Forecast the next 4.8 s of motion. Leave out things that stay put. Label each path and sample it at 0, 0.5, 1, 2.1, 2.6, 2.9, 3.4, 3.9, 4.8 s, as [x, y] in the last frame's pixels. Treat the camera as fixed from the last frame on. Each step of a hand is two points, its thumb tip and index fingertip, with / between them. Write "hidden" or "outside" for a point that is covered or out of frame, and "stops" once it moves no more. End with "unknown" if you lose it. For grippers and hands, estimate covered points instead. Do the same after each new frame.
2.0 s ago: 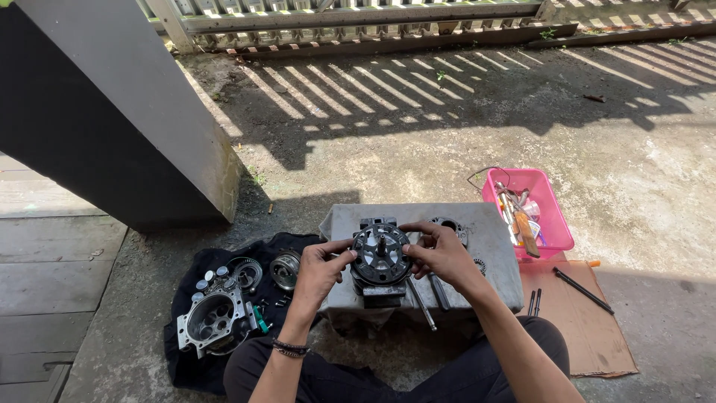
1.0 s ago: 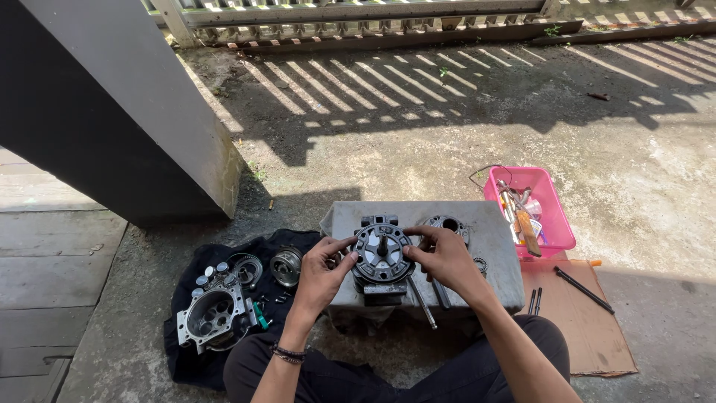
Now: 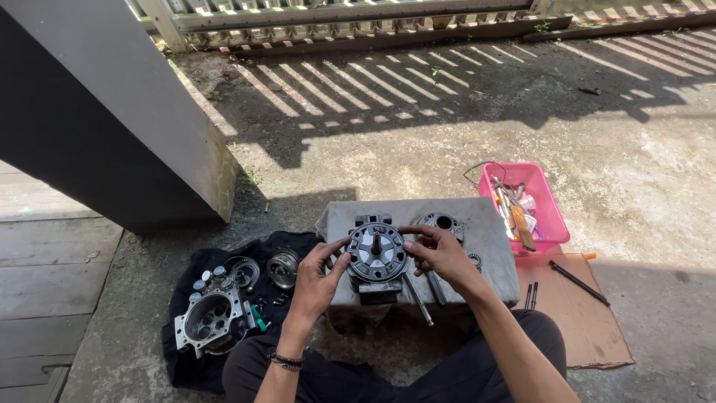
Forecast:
round metal compressor cover with hub: [442, 226] [442, 226] [442, 226] [442, 226] [442, 226] [442, 230] [440, 231] [437, 204] [406, 213]
left hand: [350, 254]/[351, 238] [356, 267]/[336, 231] [396, 284]/[366, 218] [394, 282]/[364, 220] [395, 288]/[352, 215] [396, 282]/[348, 219] [394, 281]/[346, 222] [393, 284]/[343, 223] [349, 266]/[337, 225]
right hand: [404, 244]/[400, 232] [465, 240]/[456, 232] [403, 260]/[404, 239] [476, 245]/[479, 231] [462, 248]/[467, 234] [436, 241]/[453, 209] [435, 233]/[446, 213] [441, 208]/[456, 178] [445, 195]/[427, 192]

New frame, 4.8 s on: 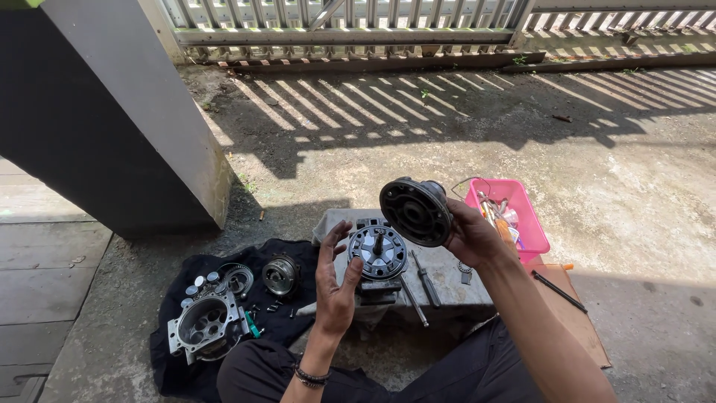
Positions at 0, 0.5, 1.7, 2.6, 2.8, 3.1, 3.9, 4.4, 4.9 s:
round metal compressor cover with hub: [416, 210] [417, 211] [386, 220] [386, 247] [396, 260] [398, 272] [392, 266] [378, 231] [376, 237]
left hand: [362, 259]/[349, 223] [361, 252]/[360, 229] [363, 239]/[363, 222] [362, 254]/[358, 239] [367, 279]/[366, 263] [365, 286]/[364, 279] [365, 279]/[357, 252] [355, 228]/[353, 236] [347, 232]/[352, 245]
right hand: [444, 201]/[427, 199] [445, 198]/[429, 195] [406, 229]/[408, 196] [408, 249]/[412, 232] [424, 264]/[431, 259] [428, 270]/[433, 265] [417, 271]/[427, 244] [400, 227]/[402, 226] [396, 232]/[398, 234]

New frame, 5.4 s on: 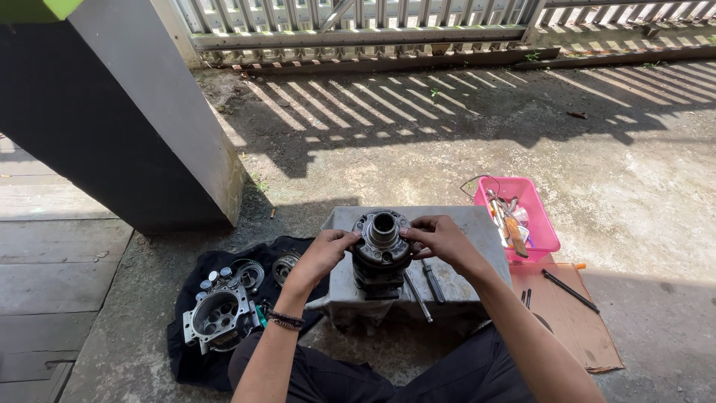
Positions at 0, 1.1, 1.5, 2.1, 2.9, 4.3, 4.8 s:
left hand: [358, 232]/[357, 249] [359, 234]/[357, 251] [357, 235]/[353, 244] [355, 236]/[350, 241] [354, 238]/[348, 242] [364, 239]/[357, 231] [358, 242]/[353, 218]

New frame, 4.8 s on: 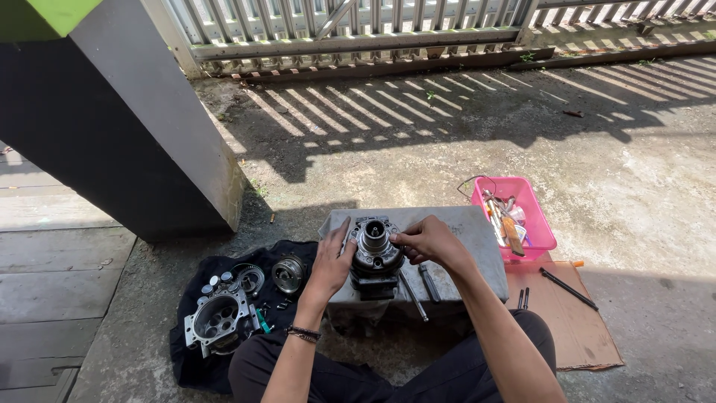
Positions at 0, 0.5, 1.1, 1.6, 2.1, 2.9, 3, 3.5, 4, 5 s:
long black bolt: [526, 299] [526, 299] [526, 299] [526, 299] [526, 299] [526, 299] [526, 299] [523, 293] [561, 276] [440, 242]
long black bolt: [520, 299] [520, 299] [520, 299] [520, 299] [520, 299] [520, 299] [520, 299] [518, 294] [557, 272] [434, 232]
left hand: [353, 243]/[349, 219] [392, 275]/[364, 222] [392, 277]/[364, 221] [392, 285]/[361, 222] [378, 273]/[348, 222] [537, 332]/[542, 322] [541, 326]/[545, 315] [535, 315]/[538, 309] [533, 312]/[537, 300] [428, 263]/[441, 258]
right hand: [392, 240]/[398, 239] [391, 241]/[398, 241] [393, 241]/[398, 241] [426, 274]/[430, 274] [418, 306]/[430, 299] [528, 316]/[538, 316] [519, 319]/[532, 322] [513, 311]/[520, 316] [545, 268]/[540, 277] [428, 249]/[417, 254]

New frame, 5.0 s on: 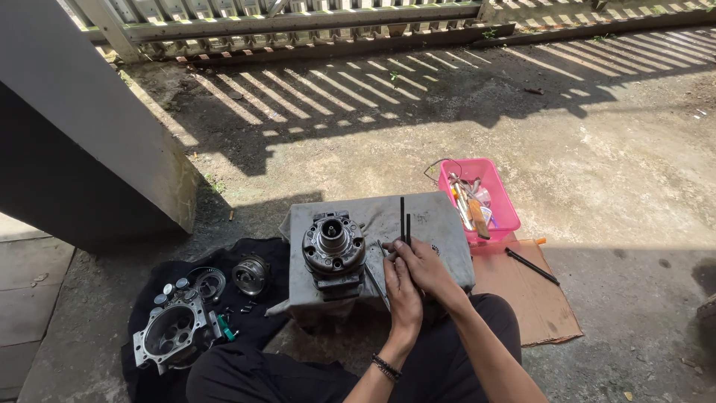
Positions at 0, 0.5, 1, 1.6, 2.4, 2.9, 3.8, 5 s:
long black bolt: [408, 244] [409, 244] [440, 248] [388, 252] [307, 260] [291, 263] hidden hidden
long black bolt: [403, 231] [392, 230] [396, 238] [407, 245] hidden hidden [382, 273] [382, 273]
left hand: [399, 261]/[412, 254] [395, 259]/[409, 259] [401, 256]/[406, 270] [416, 270]/[405, 260] [417, 279]/[413, 263] [420, 298]/[421, 268] [353, 283]/[291, 231] [354, 274]/[313, 219]
right hand: [399, 245]/[388, 250] [401, 254]/[390, 244] [437, 236]/[418, 243] [420, 260]/[416, 260] [369, 254]/[370, 246] [360, 249]/[358, 246] [350, 243]/[346, 232] [342, 262]/[345, 256]

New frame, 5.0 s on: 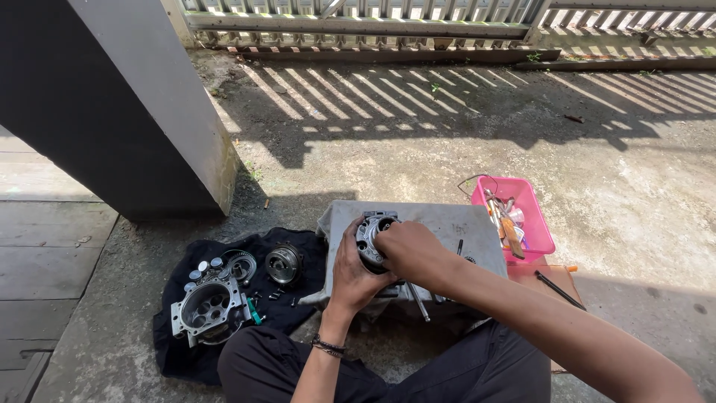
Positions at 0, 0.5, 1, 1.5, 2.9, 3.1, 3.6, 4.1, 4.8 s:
long black bolt: [459, 251] [459, 251] [459, 251] [459, 251] [510, 244] [540, 182] [452, 183] [444, 185] [426, 203]
right hand: [389, 259]/[392, 253] [402, 255]/[405, 252] [445, 282]/[447, 277] [470, 270]/[467, 261] [483, 243]/[486, 236] [488, 201]/[490, 189] [423, 184]/[426, 174] [415, 182]/[419, 174] [400, 210]/[404, 201]

